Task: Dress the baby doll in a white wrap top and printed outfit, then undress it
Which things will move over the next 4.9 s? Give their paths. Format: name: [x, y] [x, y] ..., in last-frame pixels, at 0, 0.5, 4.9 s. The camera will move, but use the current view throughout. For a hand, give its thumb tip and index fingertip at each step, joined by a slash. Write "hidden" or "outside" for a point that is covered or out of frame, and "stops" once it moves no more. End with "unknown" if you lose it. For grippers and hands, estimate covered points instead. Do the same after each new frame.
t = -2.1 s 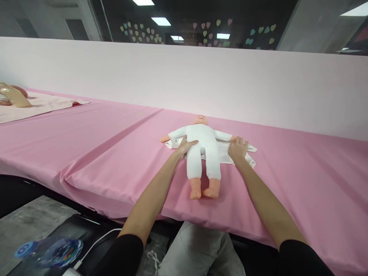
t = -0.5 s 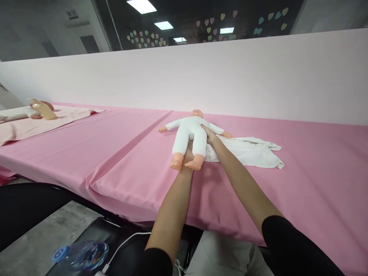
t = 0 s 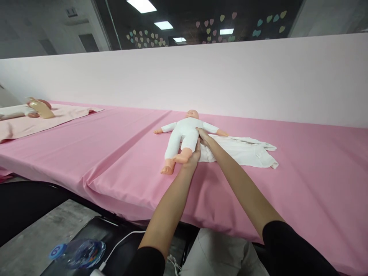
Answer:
baby doll with white cloth body: [185, 130] [182, 131] [199, 129]
plain white wrap top: [239, 151] [239, 151] outside

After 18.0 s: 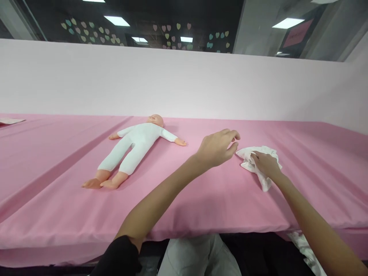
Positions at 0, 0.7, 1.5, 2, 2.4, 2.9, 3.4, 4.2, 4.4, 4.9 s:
printed baby top: [259, 161] [184, 98] [206, 114] [205, 112] [181, 144] [194, 157] [196, 156] [203, 141] [202, 141] [197, 146]
left hand: [236, 142]/[239, 142] [183, 99]/[170, 79] [175, 86]/[177, 89] [170, 91]/[174, 88] [183, 91]/[180, 90] [201, 101]/[214, 99] [208, 101]/[207, 103] [186, 109]/[166, 119] [178, 107]/[160, 120] [204, 107]/[206, 106]
right hand: [254, 154]/[250, 157] [202, 99]/[212, 110] [218, 101]/[230, 111] [219, 102]/[224, 112] [207, 106]/[200, 100] [202, 102]/[194, 107] [204, 103]/[205, 108] [246, 90]/[242, 92] unknown

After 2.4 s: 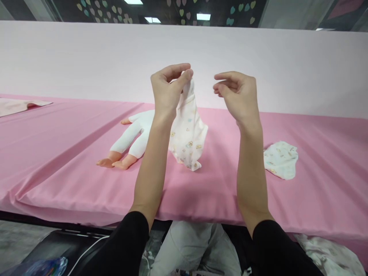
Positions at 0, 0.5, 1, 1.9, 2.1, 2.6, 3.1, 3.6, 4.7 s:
printed baby top: [188, 130] [201, 146] [204, 144] [212, 129] [211, 128] [206, 134] [221, 138] [208, 142] [209, 139]
left hand: [195, 69]/[191, 68] [215, 80]/[231, 76] [224, 80]/[221, 83] [197, 90]/[173, 101] [187, 88]/[167, 102] [217, 88]/[220, 88] [228, 99]/[223, 100] [215, 96]/[214, 99] [177, 109]/[181, 104]
right hand: [221, 88]/[213, 81] [215, 81]/[205, 88] [218, 84]/[219, 89] [274, 66]/[267, 70] unknown

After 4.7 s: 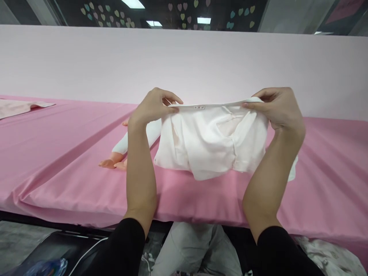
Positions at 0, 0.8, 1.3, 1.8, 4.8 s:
baby doll with white cloth body: [152, 130] [152, 130] [152, 130] [152, 130] [205, 145]
printed baby top: [210, 140] [220, 147] [205, 174] [200, 156] [176, 153]
left hand: [178, 111]/[182, 106] [130, 102]/[132, 114] [175, 137]/[177, 129] [175, 136]/[176, 136] [197, 137]/[202, 140]
right hand: [243, 108]/[251, 103] [305, 107]/[303, 107] [231, 133]/[233, 133] [223, 139]/[221, 138] unknown

